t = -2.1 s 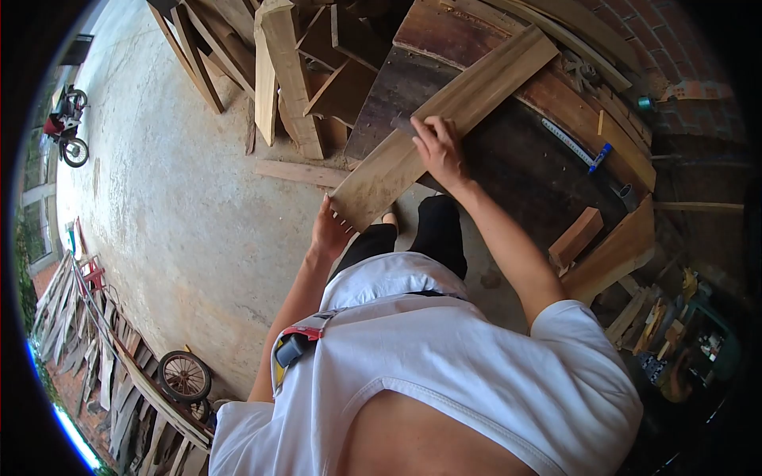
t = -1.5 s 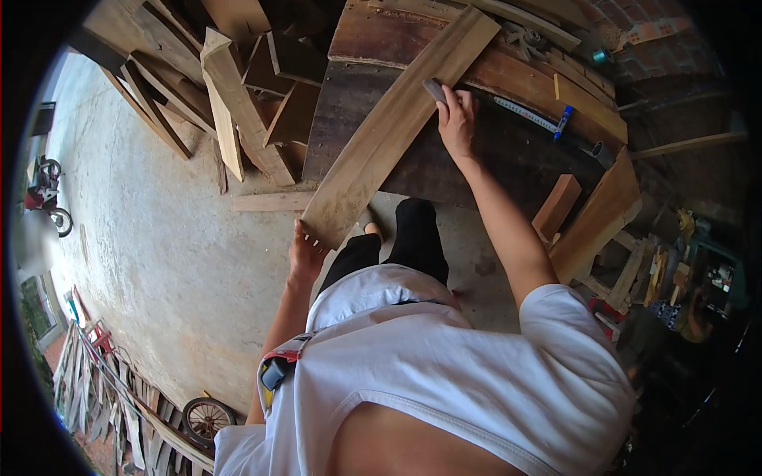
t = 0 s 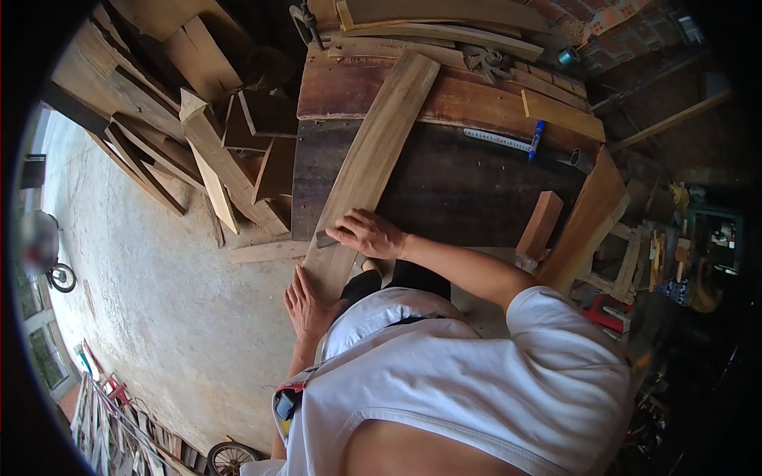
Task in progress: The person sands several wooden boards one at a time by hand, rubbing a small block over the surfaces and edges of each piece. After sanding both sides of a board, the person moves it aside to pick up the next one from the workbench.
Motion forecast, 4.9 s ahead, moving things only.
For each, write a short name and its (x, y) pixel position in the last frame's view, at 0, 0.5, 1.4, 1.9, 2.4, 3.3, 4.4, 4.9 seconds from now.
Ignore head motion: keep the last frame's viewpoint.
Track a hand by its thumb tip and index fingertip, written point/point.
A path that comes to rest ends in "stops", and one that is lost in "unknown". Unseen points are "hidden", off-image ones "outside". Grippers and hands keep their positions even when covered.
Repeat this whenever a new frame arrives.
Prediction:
small gray sanding block: (330, 238) (343, 200) (417, 63) (434, 67) (435, 63) (393, 103) (361, 182) (403, 79)
left hand: (341, 302)/(297, 268) (337, 299)/(296, 265) (332, 296)/(293, 260) (333, 297)/(293, 261) (333, 290)/(294, 253) (333, 288)/(294, 251) (324, 277)/(327, 273) (349, 292)/(300, 257)
right hand: (345, 241)/(331, 231) (358, 206)/(346, 194) (420, 73)/(423, 59) (436, 79)/(439, 65) (437, 71)/(441, 57) (403, 114)/(398, 98) (371, 194)/(368, 175) (404, 94)/(407, 79)

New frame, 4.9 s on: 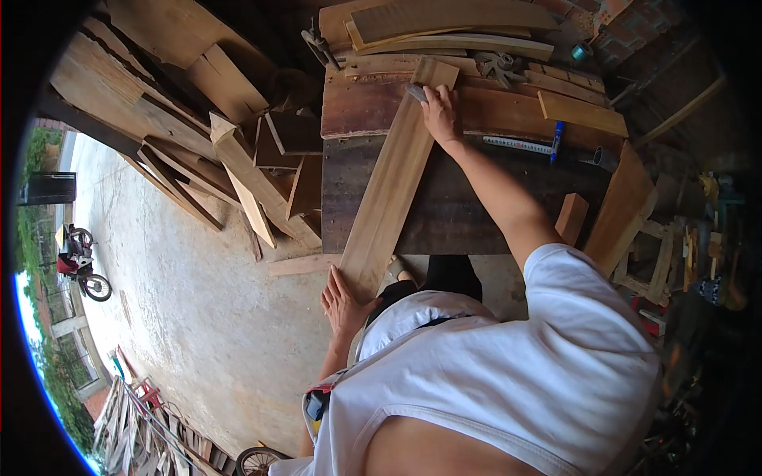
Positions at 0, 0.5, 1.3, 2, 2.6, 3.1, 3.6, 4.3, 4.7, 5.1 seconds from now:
long narrow wooden plank: (395, 176) (396, 174) (395, 172) (396, 187) (401, 180) (404, 175) (404, 176) (401, 176) (401, 169) (425, 156)
small gray sanding block: (418, 93) (427, 86) (398, 179) (366, 225) (386, 168) (395, 198) (396, 197) (413, 122) (382, 264) (468, 179)
left hand: (379, 301)/(331, 269) (373, 302)/(329, 267) (362, 300)/(341, 269) (355, 293)/(337, 269) unknown
right hand: (420, 107)/(421, 92) (432, 95)/(432, 82) (407, 191)/(403, 174) (378, 236)/(368, 222) (398, 179)/(389, 164) (413, 205)/(399, 193) (412, 197)/(403, 180) (423, 134)/(418, 116) (389, 271)/(381, 259) (466, 196)/(477, 175)

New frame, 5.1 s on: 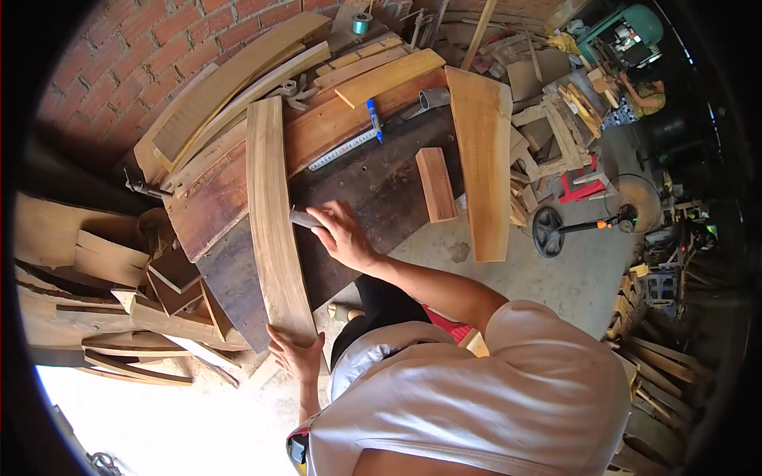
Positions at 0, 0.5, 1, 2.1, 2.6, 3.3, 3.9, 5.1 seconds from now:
long narrow wooden plank: (273, 220) (286, 239) (284, 246) (278, 216) (280, 211) (264, 217) (251, 88) (225, 81)
small gray sanding block: (305, 219) (287, 265) (267, 262) (258, 159) (248, 128) (339, 193) (348, 196) (348, 196)
wide tapered orange wooden board: (483, 155) (483, 155) (483, 155) (483, 155) (483, 155) (483, 155) (483, 155) (438, 155)
left hand: (320, 339)/(264, 326) (312, 359)/(317, 353) (313, 359)/(320, 353) (329, 325)/(274, 315) (333, 324)/(275, 316) (310, 344)/(262, 313) (221, 230)/(192, 171) (266, 221)/(257, 182)
right hand: (315, 233)/(308, 211) (302, 268)/(289, 256) (282, 266)/(268, 253) (267, 163)/(260, 151) (258, 132)/(250, 120) (347, 197)/(343, 179) (410, 166)/(424, 141) (494, 217)/(489, 235)

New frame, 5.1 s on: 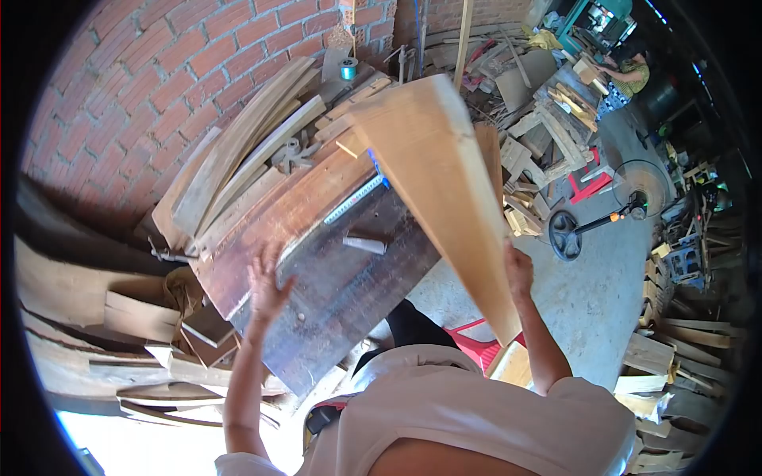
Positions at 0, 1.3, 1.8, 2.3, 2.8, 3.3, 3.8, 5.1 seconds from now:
small gray sanding block: (366, 244) (366, 244) (353, 241) (317, 355) (313, 344) (298, 354) (266, 336) (326, 372)
wide tapered orange wooden board: (443, 190) (305, 324) (304, 333) (292, 321) (287, 301) (287, 307) (298, 329) (292, 328)
left hand: (292, 277)/(278, 243) (352, 394)/(346, 387) (359, 401)/(354, 393) (353, 395)/(349, 391) (383, 390)/(327, 396) (383, 389)/(327, 396) (373, 408)/(369, 408) (387, 390)/(331, 396)
right hand: (504, 241)/(502, 258) (360, 301)/(359, 290) (360, 247)/(359, 238) (331, 350)/(314, 351) (330, 337)/(312, 342) (313, 349)/(297, 349) (277, 331)/(262, 329) (339, 362)/(323, 368)

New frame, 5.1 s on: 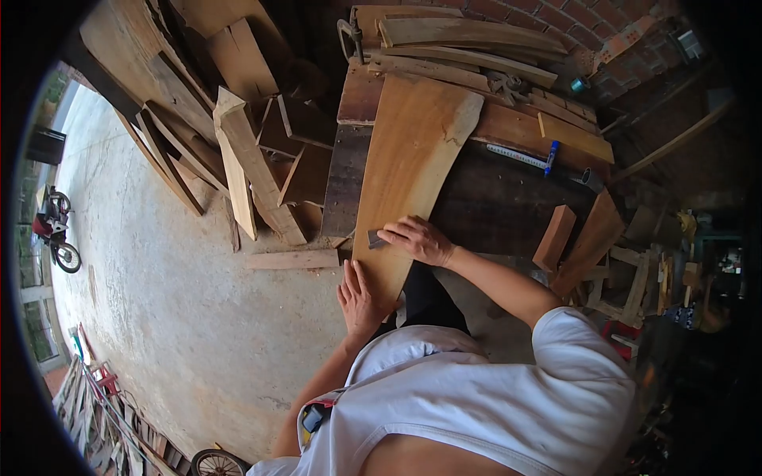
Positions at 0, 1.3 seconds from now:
small gray sanding block: (380, 238) (427, 122)
right hand: (399, 242)/(382, 233) (432, 137)/(431, 122)

